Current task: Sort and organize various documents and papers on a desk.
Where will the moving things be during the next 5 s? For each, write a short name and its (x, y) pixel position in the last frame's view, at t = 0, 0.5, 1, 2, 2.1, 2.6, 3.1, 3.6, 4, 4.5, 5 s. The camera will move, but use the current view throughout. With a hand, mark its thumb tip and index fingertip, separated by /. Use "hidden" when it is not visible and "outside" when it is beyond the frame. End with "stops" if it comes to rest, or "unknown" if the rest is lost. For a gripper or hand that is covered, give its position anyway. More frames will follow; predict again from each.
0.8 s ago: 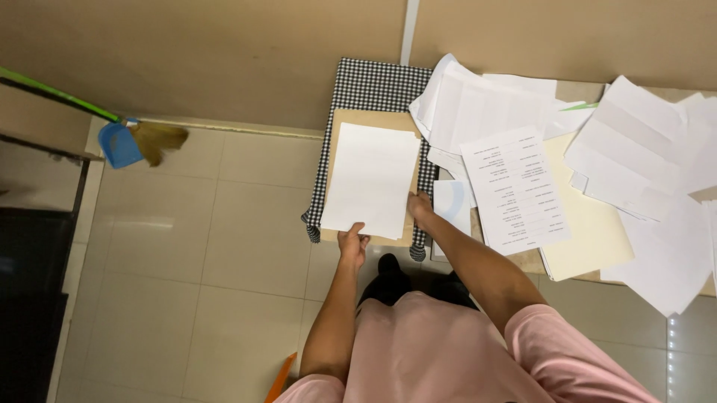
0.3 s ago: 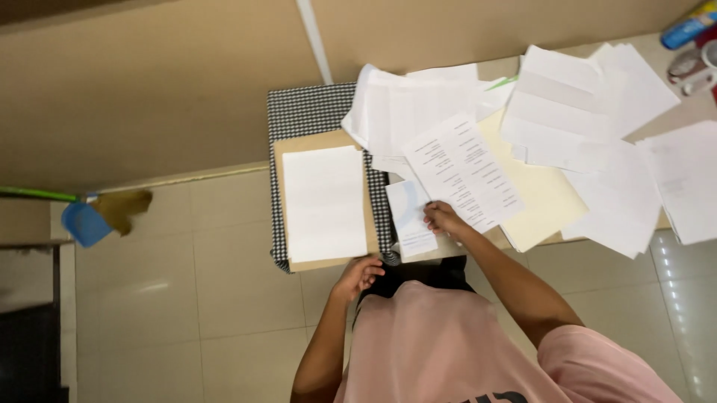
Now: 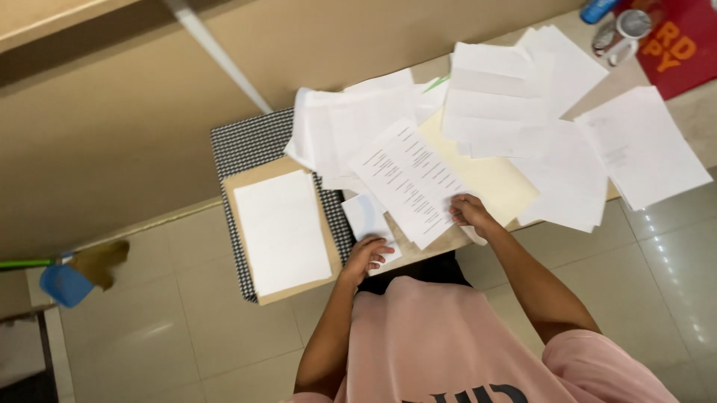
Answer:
printed white document sheets: (409, 182) (416, 180) (459, 167) (435, 177) (433, 161) (440, 171) (437, 162) (437, 164) (443, 156) (432, 132) (430, 170)
left hand: (383, 240)/(386, 240) (410, 214)/(397, 217) (444, 206)/(436, 208) (408, 172)/(401, 167) (416, 173)/(402, 164) (407, 184)/(396, 173) (401, 189)/(397, 185) (406, 194)/(404, 193) (407, 200)/(410, 196) (362, 181)/(361, 174) (343, 174)/(356, 160)
right hand: (453, 201)/(451, 203) (551, 172)/(550, 174) (525, 164)/(511, 183) (477, 173)/(474, 165) (474, 166)/(473, 156) (460, 179)/(469, 169) (463, 179)/(468, 179) (470, 178)/(475, 170) (477, 172)/(479, 169) (464, 175)/(469, 171) (503, 162)/(505, 157)

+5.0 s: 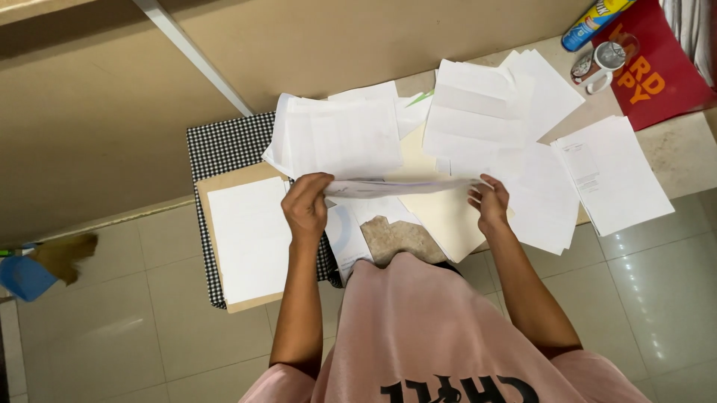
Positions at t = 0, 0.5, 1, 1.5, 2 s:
printed white document sheets: (403, 187) (379, 172) (374, 170) (391, 179) (413, 209)
left hand: (313, 188)/(327, 175) (377, 195)/(376, 194) (386, 203)/(382, 199) (367, 181)/(328, 166) (386, 190)/(360, 177)
right hand: (477, 182)/(480, 176) (406, 216)/(406, 200) (404, 206)/(403, 192) (428, 184)/(430, 182) (439, 174)/(420, 166)

